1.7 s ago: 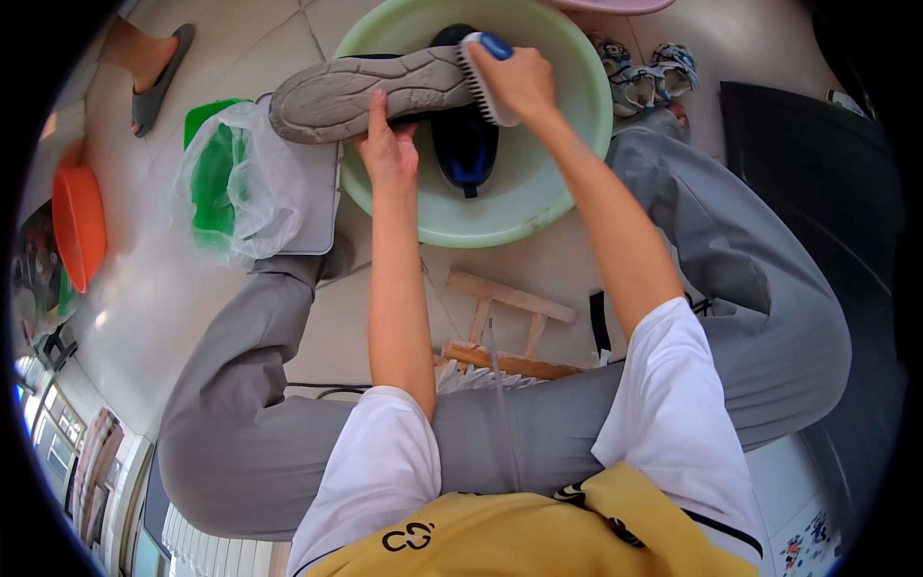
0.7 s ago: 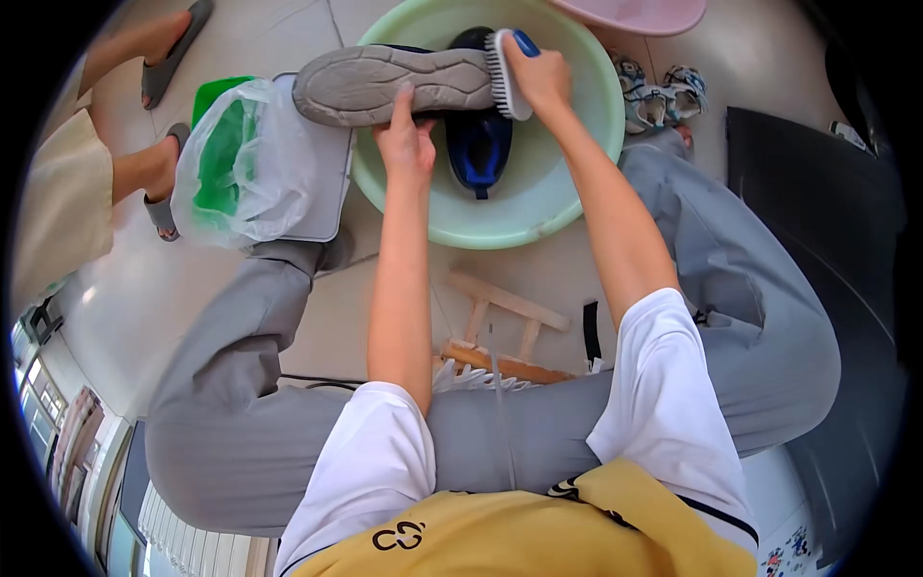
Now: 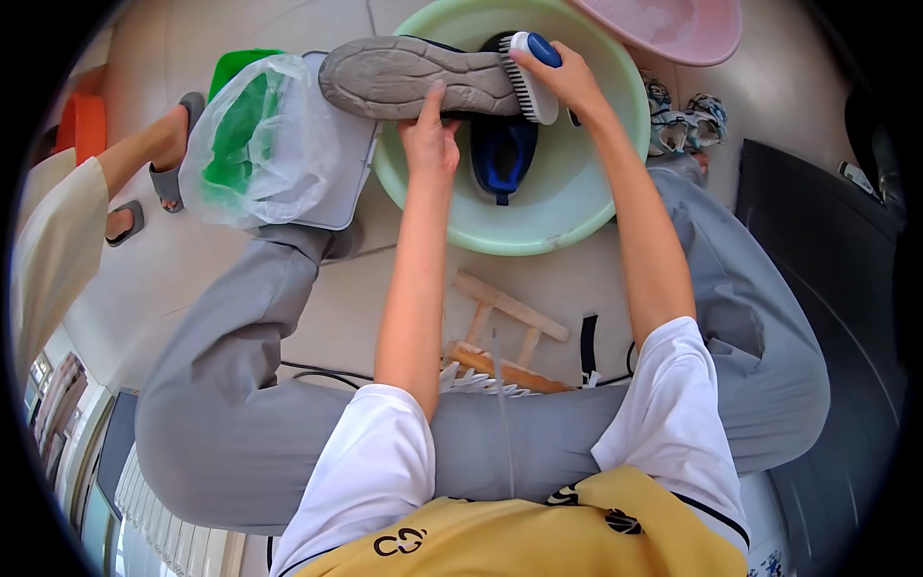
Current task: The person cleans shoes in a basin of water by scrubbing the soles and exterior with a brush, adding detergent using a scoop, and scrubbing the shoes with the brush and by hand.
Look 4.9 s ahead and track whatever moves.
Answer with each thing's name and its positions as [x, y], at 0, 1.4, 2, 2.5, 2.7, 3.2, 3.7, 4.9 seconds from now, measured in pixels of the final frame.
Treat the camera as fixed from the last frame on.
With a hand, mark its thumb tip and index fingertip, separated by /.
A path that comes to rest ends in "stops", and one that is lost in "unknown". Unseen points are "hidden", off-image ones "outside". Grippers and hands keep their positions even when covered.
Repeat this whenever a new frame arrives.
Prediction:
white scrub brush with blue handle: [532, 76] [516, 111] [530, 74] [516, 132] [522, 100] [516, 97] [519, 90] [530, 91]
right hand: [517, 52]/[542, 61] [498, 97]/[537, 84] [516, 47]/[553, 43] [497, 116]/[536, 106] [506, 79]/[543, 75] [500, 79]/[546, 72] [503, 71]/[538, 67] [511, 72]/[553, 62]

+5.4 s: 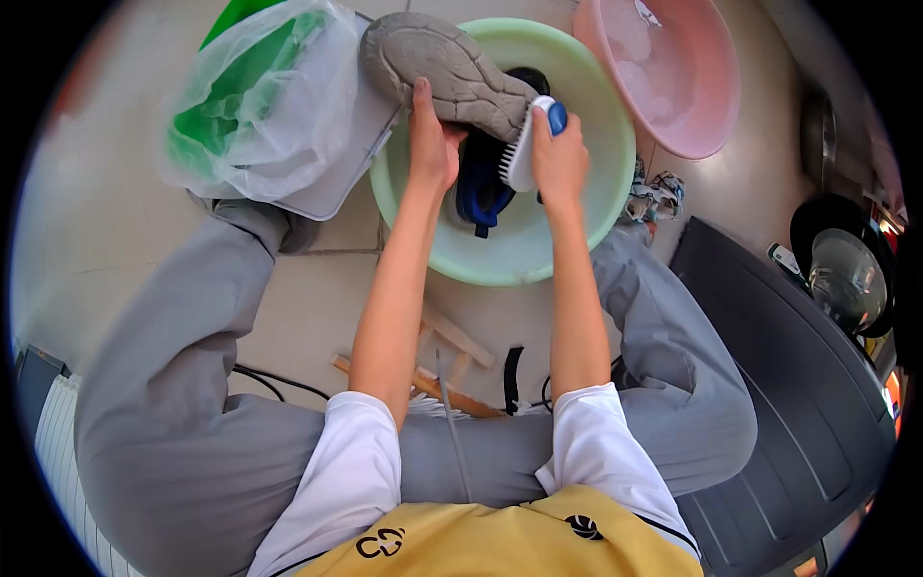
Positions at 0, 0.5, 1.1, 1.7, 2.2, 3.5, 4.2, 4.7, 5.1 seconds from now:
navy sneaker with grey sole: [448, 79] [454, 82] [459, 80] [468, 77] [516, 94] [518, 172] [513, 172] stops
white scrub brush with blue handle: [531, 143] [533, 149] [538, 137] [549, 145] [605, 135] [540, 107] [542, 110] [536, 168] [543, 116]
left hand: [414, 84]/[444, 72] [410, 80]/[446, 70] [412, 78]/[439, 68] [476, 86]/[453, 73] [516, 92]/[498, 64] [520, 153]/[496, 119] [518, 163]/[482, 108] [506, 150]/[481, 107] [506, 152]/[483, 107]
right hand: [536, 111]/[563, 120] [524, 125]/[564, 122] [540, 112]/[566, 118] [546, 126]/[562, 127] [601, 126]/[624, 124] [532, 81]/[547, 74] [530, 83]/[544, 67] [533, 144]/[547, 119] [542, 87]/[560, 75]

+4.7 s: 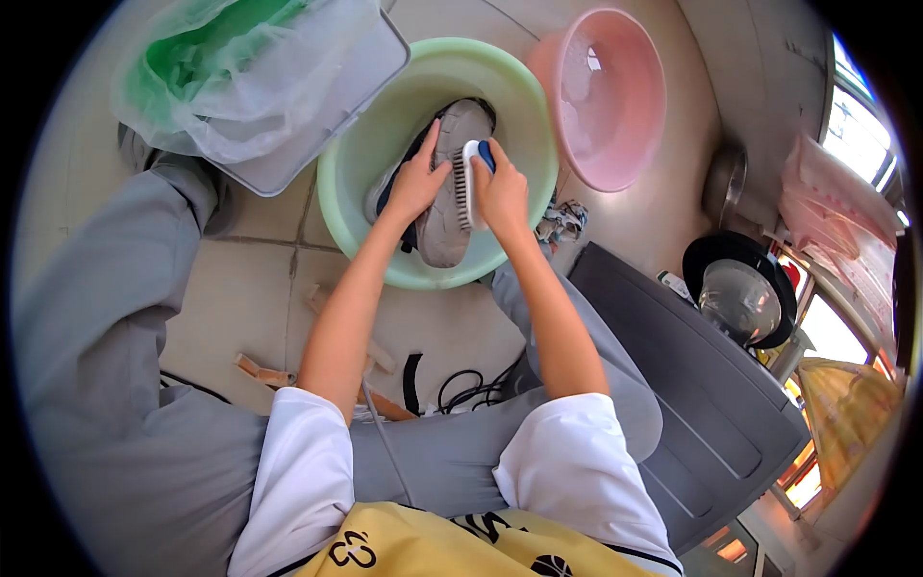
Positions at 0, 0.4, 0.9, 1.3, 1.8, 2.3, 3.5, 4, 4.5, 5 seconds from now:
white scrub brush with blue handle: [473, 183] [486, 137] [468, 185] [481, 121] [465, 194] [474, 148] [489, 144] [467, 237] [484, 133] [456, 223]
left hand: [447, 162]/[433, 117] [447, 164]/[435, 117] [443, 153]/[436, 117] [434, 143]/[437, 119] [431, 163]/[433, 148] [428, 157]/[429, 156] stops
right hand: [476, 160]/[492, 141] [494, 111]/[511, 103] [476, 148]/[492, 152] [485, 84]/[502, 110] [454, 167]/[479, 186] [477, 110]/[499, 140] [503, 108]/[510, 136] [465, 203]/[480, 231] [471, 91]/[502, 111] [454, 183]/[474, 211]

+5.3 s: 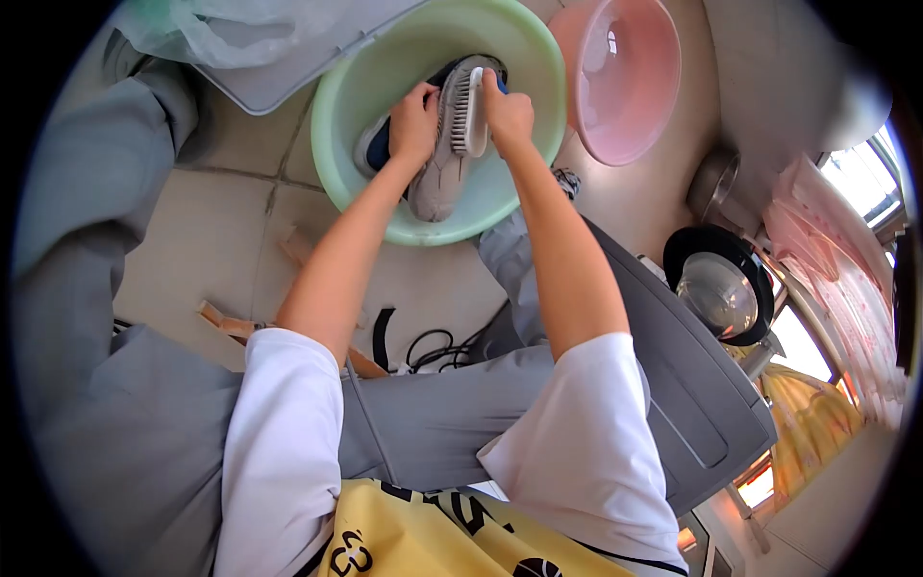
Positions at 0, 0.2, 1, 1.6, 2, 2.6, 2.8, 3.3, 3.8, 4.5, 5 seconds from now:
white scrub brush with blue handle: [473, 111] [487, 92] [466, 153] [483, 88] [450, 180] [484, 93] [482, 122] [456, 177] [495, 106] [443, 183] [463, 149]
left hand: [435, 94]/[435, 92] [438, 93]/[438, 91] [437, 92]/[435, 94] [441, 96]/[440, 95] [442, 95]/[440, 95] [441, 96]/[442, 94] [441, 101]/[441, 98] [443, 94]/[446, 90] [446, 88]/[451, 84] stops
right hand: [486, 76]/[501, 108] [506, 58]/[515, 91] [475, 114]/[492, 147] [479, 50]/[505, 74] [450, 150]/[470, 177] [500, 58]/[515, 90] [496, 87]/[502, 121] [479, 142]/[472, 181] [519, 74]/[505, 110] [478, 149]/[451, 182] [500, 111]/[477, 143]

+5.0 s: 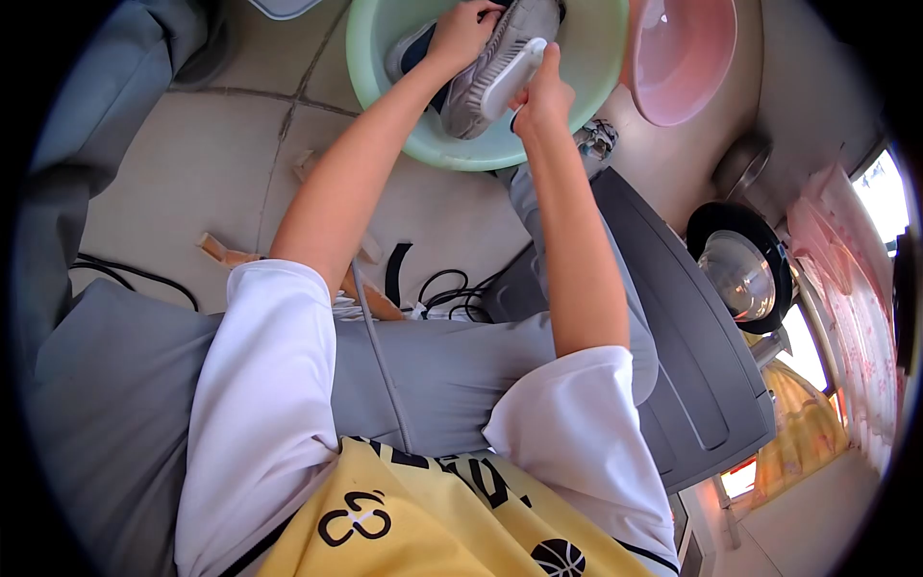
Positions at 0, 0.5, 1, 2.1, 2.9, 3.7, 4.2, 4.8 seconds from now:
white scrub brush with blue handle: [511, 79] [542, 35] [503, 109] [496, 89] [540, 55] [502, 77] [509, 73] [712, 144]
left hand: [494, 10]/[497, 9] [487, 10]/[489, 8] [503, 20]/[505, 18] [494, 18]/[496, 14] [497, 14]/[500, 11] [500, 3]/[503, 1] outside [531, 36]/[503, 40]
right hand: [556, 45]/[526, 75] [579, 14]/[557, 43] [545, 92]/[514, 117] [538, 56]/[511, 93] [577, 30]/[563, 52] [534, 55]/[551, 59] [542, 57]/[557, 58] [741, 136]/[744, 114]

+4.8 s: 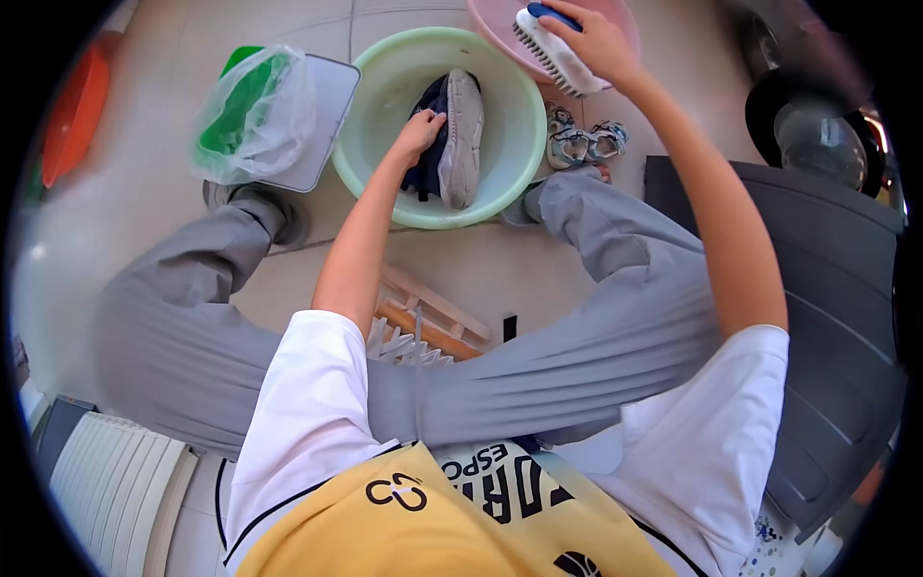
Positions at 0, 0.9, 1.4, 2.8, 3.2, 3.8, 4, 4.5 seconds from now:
navy sneaker with grey sole: [450, 138] [426, 124] [426, 124] [423, 125] [428, 127] [429, 130] [427, 129] [437, 133]
white scrub brush with blue handle: [555, 50] [444, 79] [437, 118] [432, 92] [434, 83] [442, 127] [421, 81] [460, 147]
left hand: [448, 114]/[442, 129] [421, 102]/[418, 116] [426, 104]/[423, 118] [429, 107]/[428, 114] [430, 107]/[429, 117] [429, 111]/[430, 121] [429, 113]/[430, 124] [439, 112]/[439, 122]
right hand: [541, 23]/[545, 9] [439, 65]/[444, 43] [432, 109]/[439, 89] [423, 68]/[432, 54] [423, 64]/[430, 49] [438, 109]/[447, 89] [409, 62]/[418, 47] [458, 132]/[472, 112]

